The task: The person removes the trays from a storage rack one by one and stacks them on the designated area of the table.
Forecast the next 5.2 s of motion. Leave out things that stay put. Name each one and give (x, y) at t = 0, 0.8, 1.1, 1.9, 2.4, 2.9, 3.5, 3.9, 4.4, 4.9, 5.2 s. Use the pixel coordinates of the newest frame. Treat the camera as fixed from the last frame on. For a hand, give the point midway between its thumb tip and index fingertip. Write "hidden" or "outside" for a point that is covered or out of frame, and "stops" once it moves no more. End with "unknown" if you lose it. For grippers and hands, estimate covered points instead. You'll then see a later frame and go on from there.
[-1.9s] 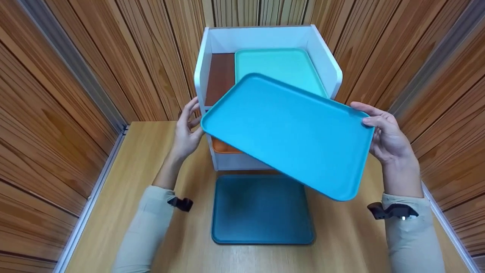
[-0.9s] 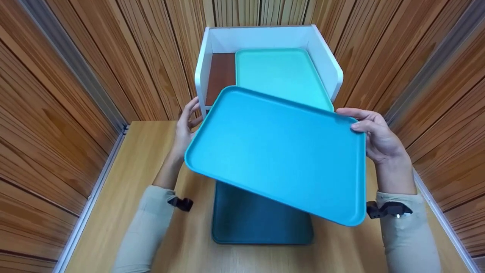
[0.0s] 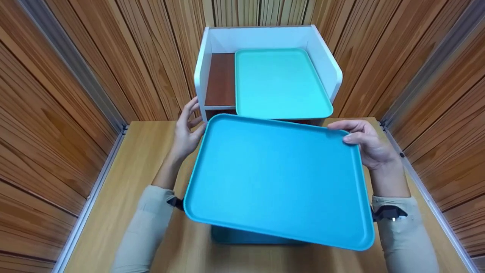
bright blue tray: (279, 176) (280, 194) (279, 194) (277, 199) (275, 206) (271, 204) (267, 208) (265, 207) stops
right hand: (339, 134) (331, 148) (329, 150) (322, 159) (317, 167) (309, 167) (303, 173) (299, 173) (299, 168) (298, 173) (299, 174)

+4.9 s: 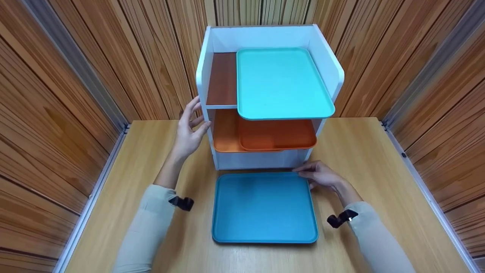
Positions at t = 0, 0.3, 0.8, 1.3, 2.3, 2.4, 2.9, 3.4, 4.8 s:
right hand: (299, 173) (300, 174) (299, 173) (300, 175) (303, 171) (304, 170) (303, 169) (303, 161) (304, 122)

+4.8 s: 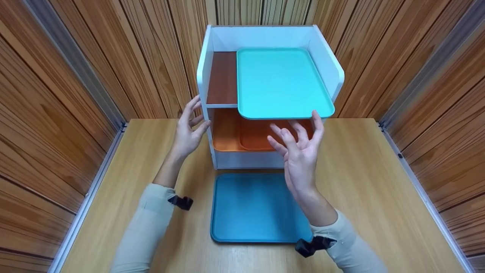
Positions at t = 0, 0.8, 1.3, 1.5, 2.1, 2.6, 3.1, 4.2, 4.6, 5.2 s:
mint green tray: (281, 81) (281, 81) (282, 81) (281, 83) (280, 85) (279, 88) (279, 94) (283, 105) (285, 110) (287, 116)
right hand: (304, 122) (293, 106) (294, 106) (295, 106) (297, 105) (304, 110) (316, 114) (340, 121) (348, 125) (361, 127)

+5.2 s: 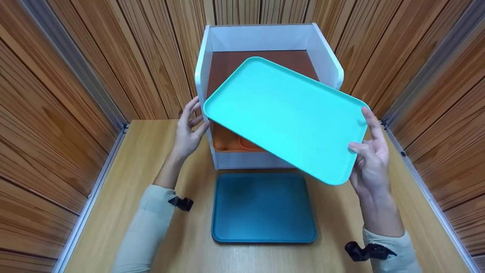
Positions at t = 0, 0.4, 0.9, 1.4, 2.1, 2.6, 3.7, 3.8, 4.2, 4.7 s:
mint green tray: (286, 116) (286, 123) (287, 132) (292, 145) (287, 165) (282, 182) (277, 203) (277, 203) (276, 198) (273, 197)
right hand: (360, 126) (358, 127) (356, 129) (357, 135) (347, 146) (336, 157) (325, 175) (324, 175) (324, 175) (320, 178)

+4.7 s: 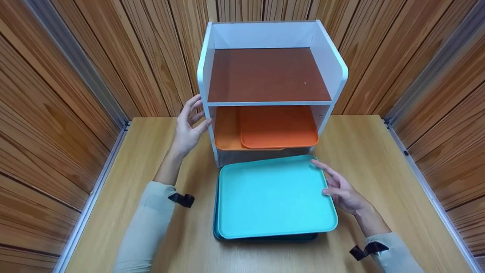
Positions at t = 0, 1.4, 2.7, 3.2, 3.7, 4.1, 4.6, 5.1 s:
mint green tray: (275, 196) (266, 201) stops
right hand: (322, 177) (311, 188) (312, 186) (312, 185) (314, 175) (316, 163) (320, 156) (314, 151)

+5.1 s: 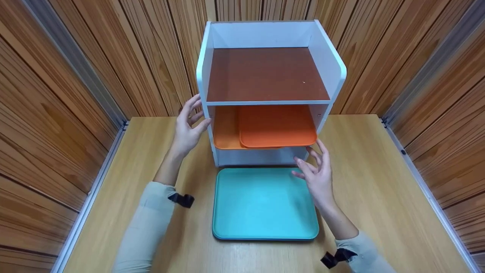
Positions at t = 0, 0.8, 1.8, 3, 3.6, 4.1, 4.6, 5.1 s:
deep orange tray: (277, 123) (277, 123) (275, 126) (273, 133) (274, 138) (276, 143) (277, 148) (281, 154)
right hand: (312, 150) (294, 143) (295, 143) (311, 145) (317, 150) (324, 152) (331, 152) (335, 153)

